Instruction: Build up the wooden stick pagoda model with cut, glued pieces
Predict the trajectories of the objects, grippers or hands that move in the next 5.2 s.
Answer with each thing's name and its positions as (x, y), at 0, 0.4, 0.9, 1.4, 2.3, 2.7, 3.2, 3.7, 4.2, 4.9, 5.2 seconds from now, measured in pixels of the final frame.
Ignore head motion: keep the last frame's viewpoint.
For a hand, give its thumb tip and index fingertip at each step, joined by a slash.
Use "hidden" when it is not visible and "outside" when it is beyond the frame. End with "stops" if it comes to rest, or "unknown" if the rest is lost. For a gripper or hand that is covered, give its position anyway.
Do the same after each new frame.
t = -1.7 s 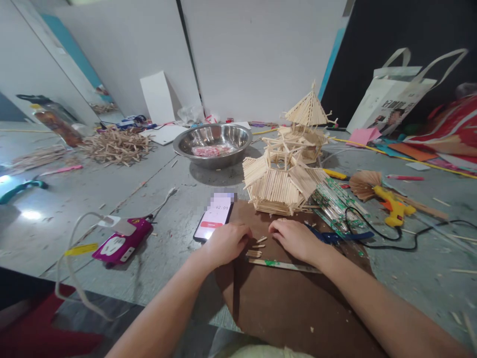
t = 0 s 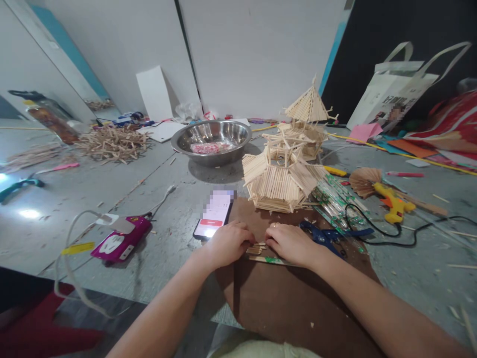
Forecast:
blue ratchet cutter: (325, 236) (325, 236) (325, 236) (325, 236) (329, 237) (326, 240) (365, 226) (404, 224) (333, 234) (329, 231) (323, 232)
short wooden stick piece: (262, 245) (260, 245) (265, 235) (298, 223) (304, 207) (299, 202) (305, 208) (311, 210) (319, 235) hidden hidden
left hand: (246, 244)/(254, 247) (247, 243)/(253, 246) (259, 235)/(260, 235) (294, 226)/(289, 227) (306, 213)/(301, 226) (299, 208)/(296, 219) (305, 215)/(301, 220) (312, 216)/(307, 225) (321, 237)/(323, 241) (256, 245)/(261, 233) (254, 228)/(257, 229)
right hand: (269, 239)/(268, 243) (269, 243)/(267, 244) (274, 235)/(272, 236) (304, 226)/(297, 229) (333, 240)/(334, 229) (340, 263)/(330, 222) (372, 237)/(364, 202) (376, 231)/(354, 209) (334, 245)/(333, 220) (333, 242)/(332, 219) (330, 243)/(327, 222)

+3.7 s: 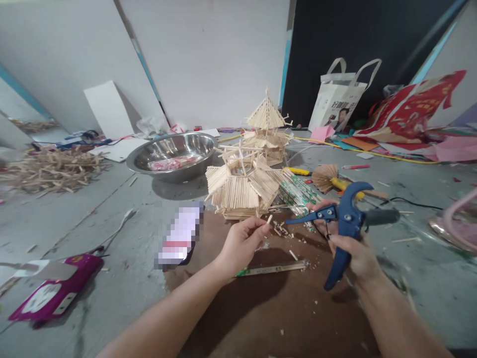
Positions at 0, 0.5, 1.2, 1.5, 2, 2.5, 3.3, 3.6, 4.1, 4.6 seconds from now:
blue ratchet cutter: (347, 219) (296, 238) (293, 236) (288, 238) (289, 238) stops
short wooden stick piece: (269, 220) (279, 243) hidden hidden hidden hidden hidden hidden hidden (221, 232)
left hand: (270, 226)/(269, 235) (280, 245)/(284, 248) (226, 263)/(233, 249) (223, 246)/(227, 245) (214, 234)/(218, 235) (212, 234)/(217, 230) (207, 212)/(205, 211) (209, 207)/(208, 205) (202, 218)/(199, 219) (218, 232)/(220, 232)
right hand: (326, 230)/(309, 211) (297, 249)/(292, 224) (297, 246)/(293, 224) (296, 247)/(290, 227) stops

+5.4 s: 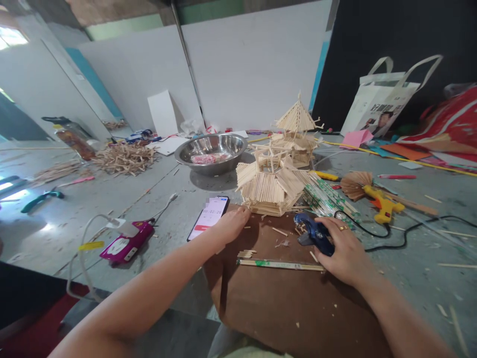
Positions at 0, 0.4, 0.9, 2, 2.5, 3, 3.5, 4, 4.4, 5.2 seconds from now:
blue ratchet cutter: (316, 233) (320, 231) (314, 234) (309, 236) (309, 238) (317, 226) (307, 234) stops
short wooden stick piece: (269, 217) (286, 215) hidden hidden hidden (298, 226) hidden hidden hidden hidden
left hand: (241, 221)/(249, 217) (287, 219)/(287, 225) (303, 230)/(300, 240) (292, 238)/(299, 245) (295, 240)/(302, 249) (303, 233)/(302, 239) (294, 237)/(302, 240) (294, 239)/(303, 241) (295, 240)/(302, 242) (300, 235)/(302, 239)
right hand: (320, 244)/(316, 222) (322, 242)/(320, 219) (318, 242)/(315, 221) (315, 244)/(312, 225) (312, 245)/(312, 230) (318, 238)/(318, 221) (317, 245)/(311, 227) (315, 246)/(311, 232) (314, 247)/(312, 237) (318, 246)/(310, 227)

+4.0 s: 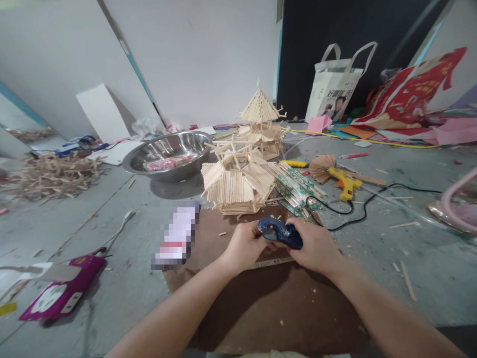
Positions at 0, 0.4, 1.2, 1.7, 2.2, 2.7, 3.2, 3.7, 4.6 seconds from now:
blue ratchet cutter: (282, 233) (282, 234) (282, 231) (281, 233) (282, 234) (282, 234) (281, 232) (281, 232) (311, 227)
left hand: (268, 240)/(277, 241) (270, 241)/(276, 243) (274, 236)/(276, 239) (271, 239)/(277, 241) (273, 241)/(277, 243) (274, 241)/(276, 245) (277, 239)/(275, 246) (279, 239)/(274, 245) (268, 225)/(264, 235)
right hand: (291, 242)/(285, 228) (290, 243)/(287, 232) (293, 241)/(284, 222) (293, 243)/(284, 226) (292, 245)/(285, 231) (289, 241)/(288, 232) (290, 241)/(286, 228) (288, 239)/(288, 231) (321, 236)/(309, 215)

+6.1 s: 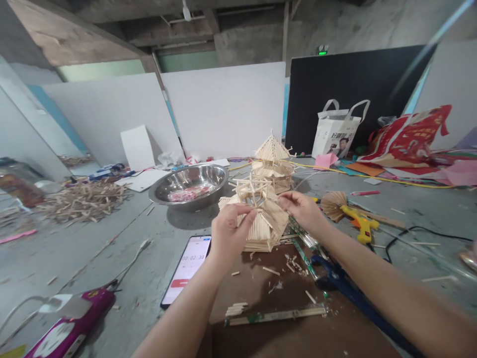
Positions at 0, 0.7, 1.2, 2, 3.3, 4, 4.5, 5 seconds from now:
short wooden stick piece: (259, 209) (235, 190) (226, 191) (226, 188) (230, 188) (246, 287) (245, 288) (244, 283)
longer wooden stick piece: (271, 271) (271, 271) (271, 271) (271, 271) (271, 271) (271, 271) (272, 274) (262, 287)
left hand: (254, 214)/(255, 214) (233, 193)/(234, 194) (224, 192)/(224, 193) (225, 189)/(225, 189) (229, 190)/(227, 189) (244, 282)/(246, 285) (241, 281)/(243, 284) (236, 277)/(236, 279)
right hand: (279, 201)/(277, 202) (274, 210)/(272, 202) (291, 218)/(288, 213) (300, 228)/(297, 224) (303, 239)/(298, 236) (299, 293)/(290, 291) (286, 275)/(286, 278) (272, 282)/(274, 284)

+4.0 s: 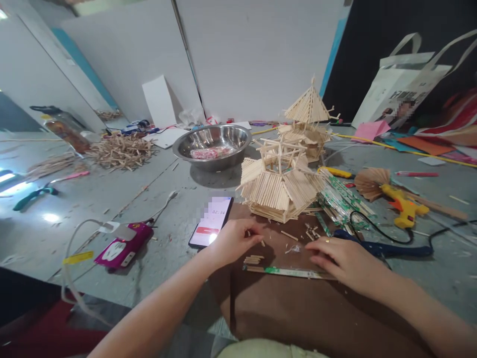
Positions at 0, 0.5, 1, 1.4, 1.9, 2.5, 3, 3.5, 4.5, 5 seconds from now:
longer wooden stick piece: (289, 236) (290, 235) (279, 245) (264, 248) (262, 250) (259, 251) (258, 251) (258, 251) (285, 226) (307, 219)
left hand: (261, 237)/(262, 240) (258, 236)/(259, 239) (252, 232)/(252, 233) (247, 241)/(258, 244) (248, 238)/(259, 241) (247, 254)/(257, 252) (248, 255)/(256, 253) (248, 252)/(256, 252) (280, 237)/(275, 238) (301, 222)/(298, 233)
right hand: (316, 256)/(305, 252) (303, 239)/(301, 241) (287, 242)/(288, 244) (271, 245)/(273, 248) (269, 246)/(269, 246) (268, 249)/(269, 249) (267, 247)/(266, 250) (267, 247)/(267, 249) (289, 236)/(286, 235) (377, 272)/(378, 258)

